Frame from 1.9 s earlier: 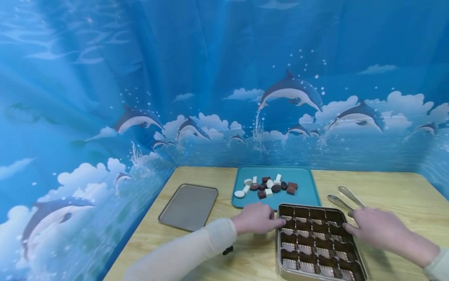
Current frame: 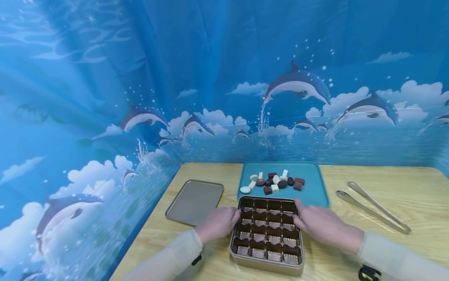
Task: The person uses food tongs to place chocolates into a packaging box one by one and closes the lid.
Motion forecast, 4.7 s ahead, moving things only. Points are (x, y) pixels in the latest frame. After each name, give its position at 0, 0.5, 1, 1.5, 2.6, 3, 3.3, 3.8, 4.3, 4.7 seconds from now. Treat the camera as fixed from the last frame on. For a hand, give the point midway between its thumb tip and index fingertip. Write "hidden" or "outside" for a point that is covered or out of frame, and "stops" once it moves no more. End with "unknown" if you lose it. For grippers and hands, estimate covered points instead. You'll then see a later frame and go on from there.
metal food tongs: (373, 208) (373, 208) (373, 208) (373, 208) (367, 205) (362, 198) (352, 190) (328, 185) (316, 185) (317, 185)
left hand: (238, 217) (233, 228) (231, 235) stops
right hand: (294, 208) (291, 207) (301, 206) (357, 202) (375, 214) (369, 203) (355, 191) (331, 193) (319, 194) (317, 191)

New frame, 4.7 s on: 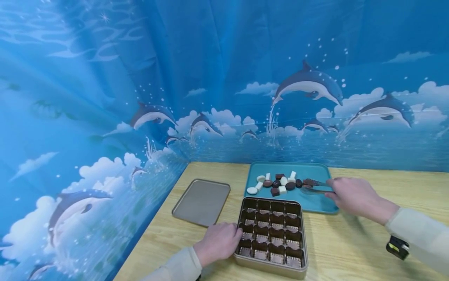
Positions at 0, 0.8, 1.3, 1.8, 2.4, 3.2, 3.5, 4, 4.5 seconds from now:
metal food tongs: (329, 188) (330, 191) (328, 191) (320, 186) (290, 188) (272, 197) (272, 196) (295, 189) (327, 190)
brown square chocolate: (305, 188) (305, 188) (304, 188) (291, 185) (263, 193) (249, 202) (251, 208) stops
right hand: (326, 193) (327, 196) (326, 193) (318, 188) (287, 193) (269, 201) (270, 200) (292, 191) (323, 192)

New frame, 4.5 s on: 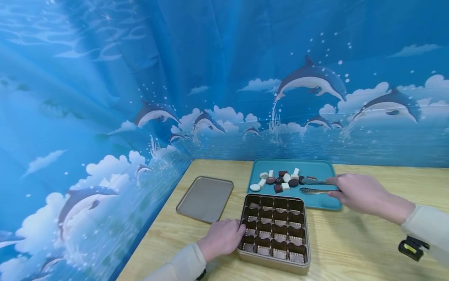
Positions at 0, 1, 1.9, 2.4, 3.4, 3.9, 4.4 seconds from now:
metal food tongs: (329, 187) (337, 181) (334, 183) (319, 186) (288, 194) (291, 193) (304, 184)
brown square chocolate: (311, 179) (311, 179) (309, 180) (288, 187) (262, 200) (266, 208) (266, 208)
right hand: (326, 189) (334, 184) (332, 185) (318, 188) (289, 201) (291, 201) (301, 185)

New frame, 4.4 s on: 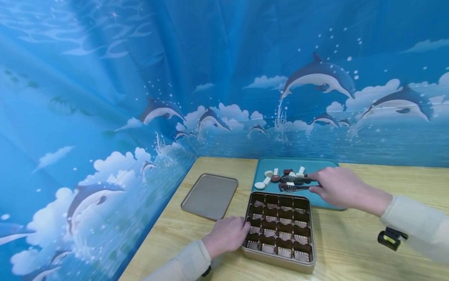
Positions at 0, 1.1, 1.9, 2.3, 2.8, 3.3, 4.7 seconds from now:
metal food tongs: (310, 183) (331, 178) (332, 180) (334, 179) (325, 181) (314, 193) (325, 180)
dark round chocolate: (307, 178) (307, 178) (309, 180) (310, 179) (296, 183) (285, 196) (285, 208)
right hand: (307, 184) (328, 181) (329, 182) (331, 181) (320, 183) (308, 196) (321, 181)

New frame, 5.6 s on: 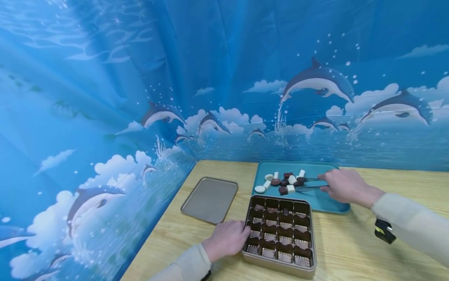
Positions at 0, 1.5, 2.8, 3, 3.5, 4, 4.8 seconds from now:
metal food tongs: (322, 183) (328, 194) (330, 185) (330, 181) (325, 179) (328, 172) (321, 173)
brown oval chocolate: (298, 185) (298, 195) (300, 213) stops
right hand: (318, 185) (327, 196) (325, 187) (327, 183) (321, 181) (326, 173) (318, 176)

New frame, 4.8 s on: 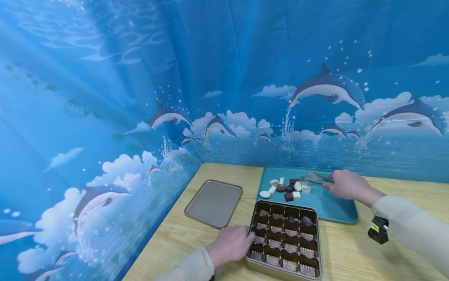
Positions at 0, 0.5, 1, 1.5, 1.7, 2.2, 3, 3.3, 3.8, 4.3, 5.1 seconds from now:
metal food tongs: (328, 180) (326, 184) (328, 182) (335, 181) (333, 182) (318, 192) (287, 209) (287, 209) (310, 189) (328, 186) (330, 192)
white rectangular chocolate: (307, 180) (305, 181) (305, 181) (308, 180) (304, 182) (286, 193) (259, 215) (261, 223) stops
right hand: (325, 183) (323, 188) (325, 184) (332, 183) (331, 185) (315, 194) (284, 212) (284, 209) (308, 189) (325, 187) (327, 195)

